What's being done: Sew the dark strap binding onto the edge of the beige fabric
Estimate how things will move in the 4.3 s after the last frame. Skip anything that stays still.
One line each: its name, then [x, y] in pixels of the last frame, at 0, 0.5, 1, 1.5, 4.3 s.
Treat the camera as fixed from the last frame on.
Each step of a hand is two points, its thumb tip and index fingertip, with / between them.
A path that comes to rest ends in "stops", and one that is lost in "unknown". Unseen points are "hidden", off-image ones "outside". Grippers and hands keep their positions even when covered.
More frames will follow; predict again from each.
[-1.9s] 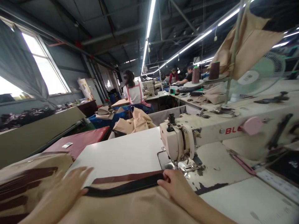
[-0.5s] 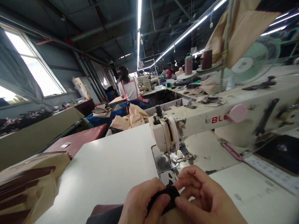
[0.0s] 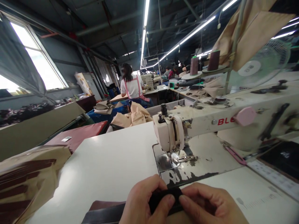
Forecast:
beige fabric piece with dark strap binding: [135, 217] [144, 206] [147, 190] [147, 186] [133, 175]
left hand: [169, 198]/[164, 203] [171, 182]/[169, 186] [169, 164]/[169, 166] [167, 161]/[168, 161] [163, 163]/[167, 154]

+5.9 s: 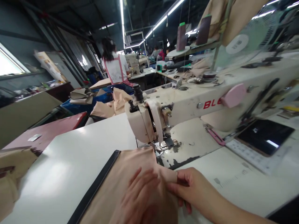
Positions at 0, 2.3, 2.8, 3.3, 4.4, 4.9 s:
beige fabric piece with dark strap binding: [125, 190] [129, 182] [127, 180] [129, 180] [119, 143] [118, 173]
left hand: [155, 198]/[161, 180] [134, 199]/[135, 179] unknown

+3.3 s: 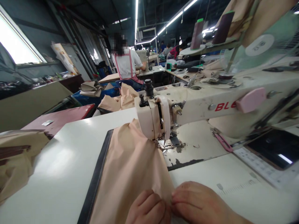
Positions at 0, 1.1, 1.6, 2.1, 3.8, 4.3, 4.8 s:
beige fabric piece with dark strap binding: [131, 171] [123, 136] [121, 163] [122, 173] [116, 172] [107, 180] [108, 173]
left hand: [166, 204]/[167, 215] [146, 163]/[156, 150] [116, 171]/[115, 162] [152, 197]/[152, 177] [146, 141]/[149, 139] [163, 192]/[155, 176] [162, 188]/[164, 179]
right hand: [178, 210]/[171, 215] [168, 165]/[156, 157] [175, 198]/[160, 180] [177, 182]/[174, 171] [169, 178]/[160, 166] unknown

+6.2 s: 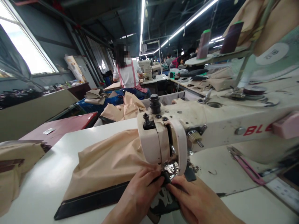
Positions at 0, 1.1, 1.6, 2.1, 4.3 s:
beige fabric piece with dark strap binding: [110, 171] [109, 174] [109, 174] [108, 168] outside
left hand: [162, 187]/[169, 180] [164, 189]/[169, 181] [165, 189]/[168, 181] [162, 176]/[165, 176] outside
right hand: [182, 196]/[167, 189] [186, 193]/[172, 187] [186, 193]/[170, 186] [186, 189]/[167, 175] outside

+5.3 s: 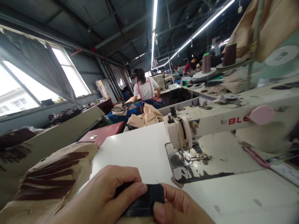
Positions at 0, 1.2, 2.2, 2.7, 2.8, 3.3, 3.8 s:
beige fabric piece with dark strap binding: [138, 208] [152, 182] [170, 183] [168, 181] [169, 179] [169, 177] [173, 175]
left hand: [149, 184]/[141, 201] [177, 176]/[177, 184] [181, 164]/[183, 167] [181, 158]/[182, 157] [180, 158]/[182, 157] [179, 158]/[182, 158] [175, 155]/[177, 156]
right hand: [159, 201]/[160, 201] [184, 176]/[177, 170] [191, 171]/[190, 177] [189, 165]/[186, 170] [189, 163]/[186, 169] [189, 161]/[187, 167] [188, 159]/[184, 162]

